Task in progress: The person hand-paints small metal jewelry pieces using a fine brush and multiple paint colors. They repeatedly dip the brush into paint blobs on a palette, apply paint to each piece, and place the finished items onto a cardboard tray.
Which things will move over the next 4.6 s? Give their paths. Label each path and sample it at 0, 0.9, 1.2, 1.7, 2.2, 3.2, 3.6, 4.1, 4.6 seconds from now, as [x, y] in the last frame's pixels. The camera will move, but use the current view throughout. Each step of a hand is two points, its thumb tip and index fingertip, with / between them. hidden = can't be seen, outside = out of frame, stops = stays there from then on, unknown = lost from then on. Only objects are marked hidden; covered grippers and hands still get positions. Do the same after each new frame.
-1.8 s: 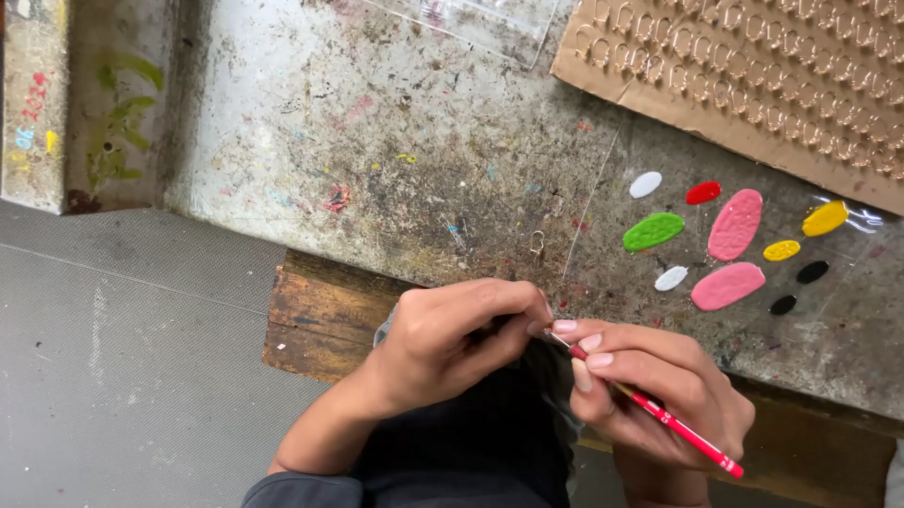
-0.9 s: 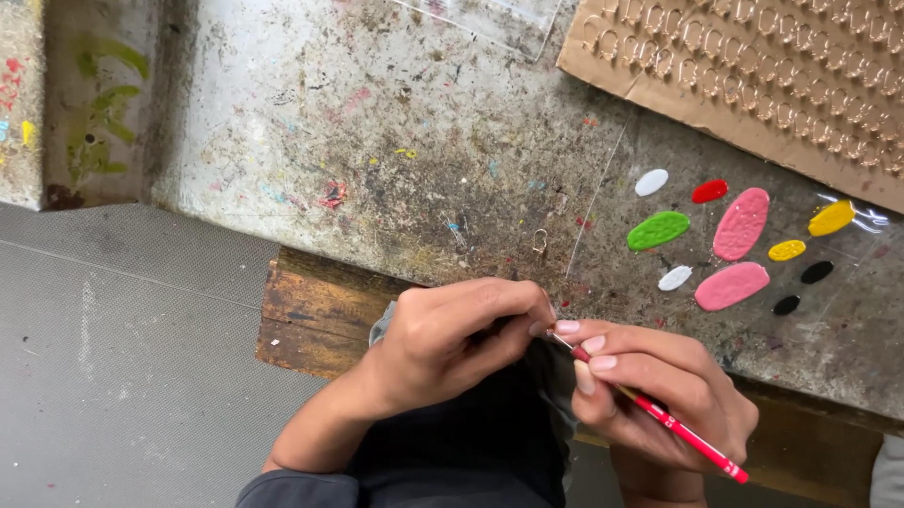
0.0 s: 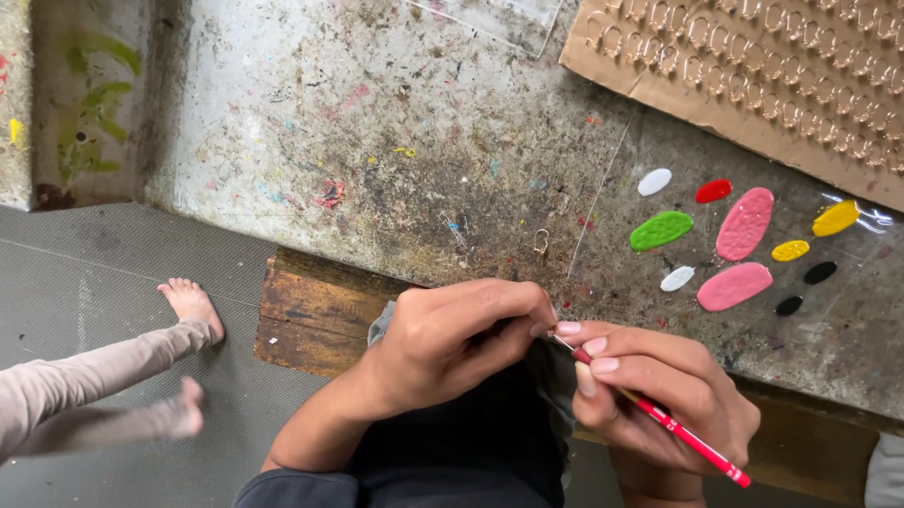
red fine paintbrush: [651, 409] [814, 467] outside outside [669, 412] [652, 408] stops
right hand: [584, 371]/[601, 371] [733, 395]/[768, 414] [864, 327]/[870, 342] [866, 364]/[895, 374] [597, 363]/[615, 372] [582, 371]/[599, 367] stops

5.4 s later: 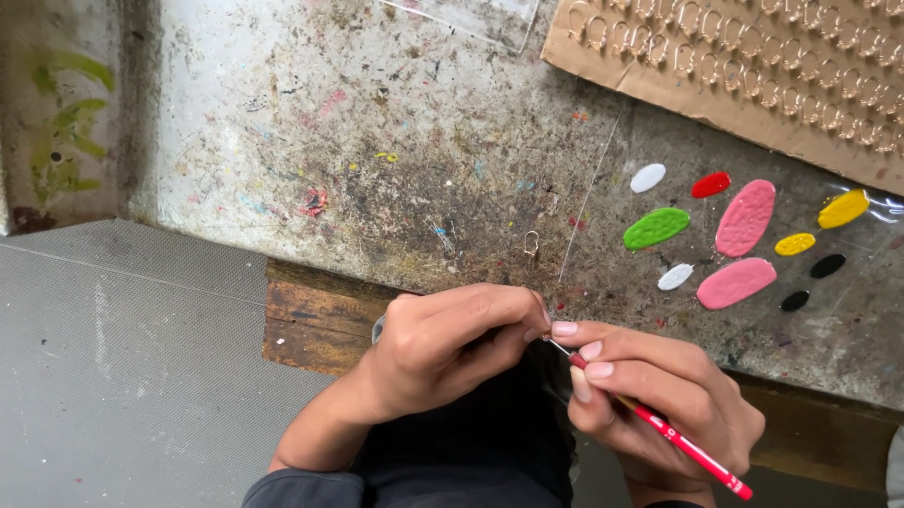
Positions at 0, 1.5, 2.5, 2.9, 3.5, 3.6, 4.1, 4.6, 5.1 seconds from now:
red fine paintbrush: [648, 418] outside outside outside [899, 252] [883, 239] outside [676, 401] [667, 397]
small gold jewelry piece: [545, 336] [552, 332] [527, 329] [560, 336] [556, 336] [554, 333] [555, 324] [561, 319] [560, 317]
left hand: [529, 327]/[536, 320] [534, 317]/[533, 324] [527, 321]/[510, 341] [549, 331]/[539, 347] [545, 335]/[536, 337] [546, 336]/[530, 335] [537, 329]/[525, 326] stops
right hand: [575, 381]/[595, 374] outside outside outside [799, 206]/[830, 199] [794, 200]/[820, 193] [843, 250]/[891, 265] [607, 350]/[627, 358] [595, 359]/[615, 358]

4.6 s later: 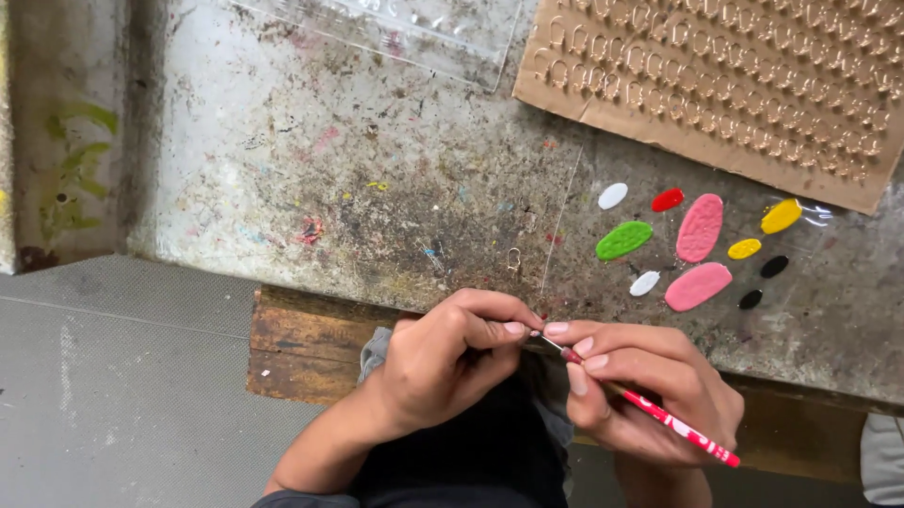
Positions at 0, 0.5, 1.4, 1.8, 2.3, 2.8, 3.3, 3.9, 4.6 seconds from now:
red fine paintbrush: [640, 401] [633, 398] [627, 398] [626, 397] [627, 397] [626, 398] [634, 397] [642, 413] [865, 492]
small gold jewelry piece: [535, 333] [535, 331] [532, 330] [530, 329] [531, 329] [530, 329] [531, 330] [526, 342] [547, 362]
left hand: [518, 344]/[501, 340] [518, 342]/[504, 339] [514, 342]/[497, 340] [513, 340]/[495, 340] [513, 339]/[497, 339] [513, 340]/[494, 340] [511, 338]/[504, 332] [503, 342]/[508, 333] [523, 356]/[535, 360]
right hand: [577, 358]/[595, 365] [568, 368]/[585, 366] [565, 373]/[586, 368] [562, 375]/[584, 366] [564, 370]/[586, 365] [564, 371]/[587, 368] [570, 368]/[594, 363] [582, 373]/[613, 374] [803, 435]/[822, 440]

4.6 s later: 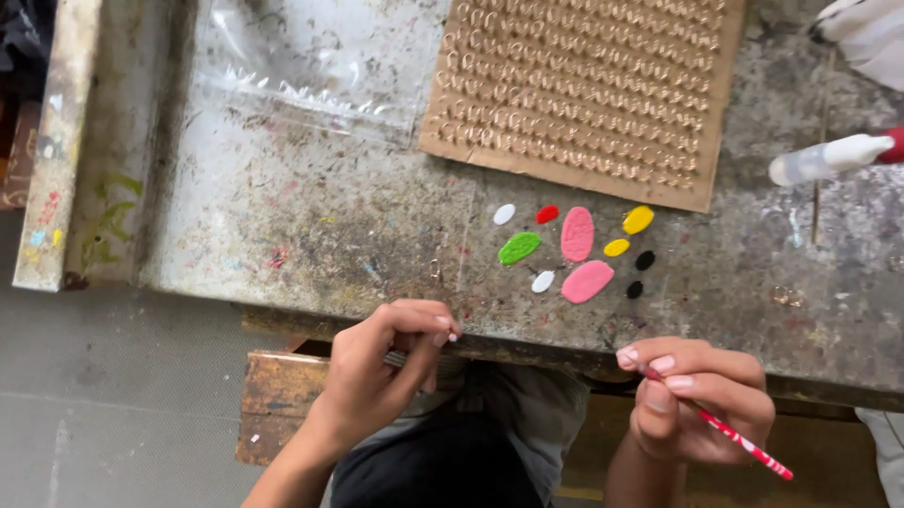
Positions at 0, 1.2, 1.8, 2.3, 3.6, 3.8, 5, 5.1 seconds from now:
red fine paintbrush: [713, 421] [707, 403] [719, 401] [714, 400] [710, 410] [714, 406] outside outside
small gold jewelry piece: [435, 268] [435, 268] [435, 268] [435, 268] [440, 264] [439, 268] [439, 374] [447, 370]
left hand: [434, 333]/[441, 334] outside/[759, 19] outside/[575, 19] [552, 21]/[573, 37] [449, 263]/[453, 254] [443, 272]/[452, 272] [459, 355]/[467, 360] [466, 358]/[467, 363]
right hand: [662, 381]/[683, 386] [668, 369]/[680, 370] [681, 369]/[684, 369] [673, 366]/[681, 369] [664, 370]/[686, 372] [672, 367]/[694, 370] outside outside

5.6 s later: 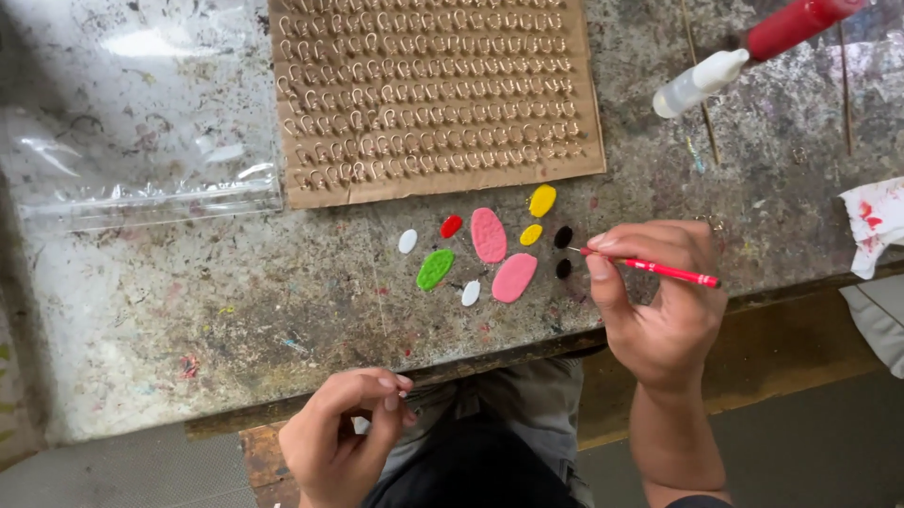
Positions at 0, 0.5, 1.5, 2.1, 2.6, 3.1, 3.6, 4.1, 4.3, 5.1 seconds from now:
red fine paintbrush: [644, 265] [636, 287] [473, 399] [470, 403] [465, 403] stops
small gold jewelry piece: [403, 392] [401, 386] [388, 383] stops
left hand: [391, 394]/[387, 392] [395, 387]/[384, 396] [371, 386]/[379, 376] stops
right hand: [596, 252]/[608, 253] [587, 269]/[597, 275] [419, 389]/[432, 388] [418, 396]/[428, 391] [413, 394]/[426, 391] [415, 403]/[427, 394] stops

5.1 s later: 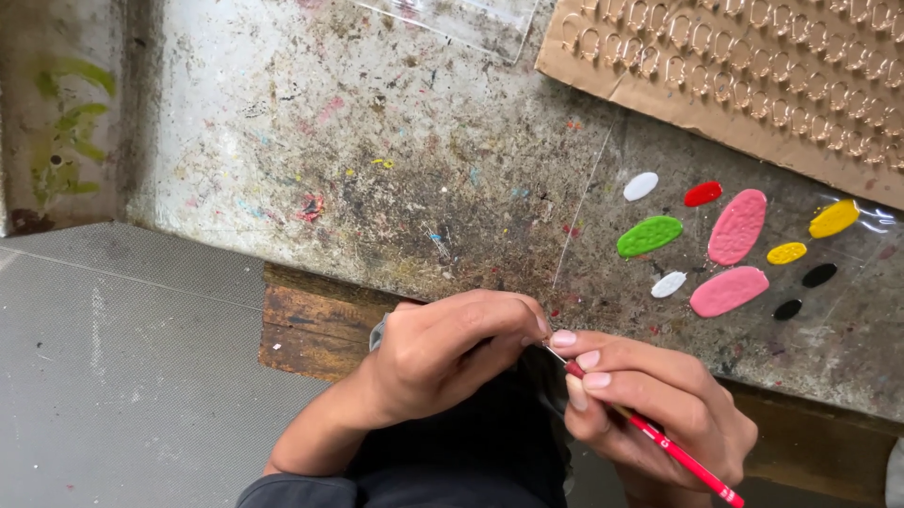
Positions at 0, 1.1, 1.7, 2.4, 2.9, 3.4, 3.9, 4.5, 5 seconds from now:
red fine paintbrush: [644, 426] outside outside outside [868, 259] outside [663, 404] [650, 401] [649, 401]
small gold jewelry piece: [545, 341] [531, 334] [508, 317] [547, 340] [549, 340] [553, 331] [549, 322] stops
left hand: [521, 338]/[534, 328] [514, 329]/[514, 327] [498, 298]/[494, 317] [534, 329]/[532, 333] [535, 340]/[519, 345] [535, 333]/[528, 333] [529, 333]/[520, 326] stops
right hand: [572, 386]/[593, 381] outside outside [866, 350]/outside [792, 217]/[820, 212] [803, 262]/[848, 270] [587, 354]/[601, 359] [576, 354]/[591, 356] [576, 355]/[590, 355]

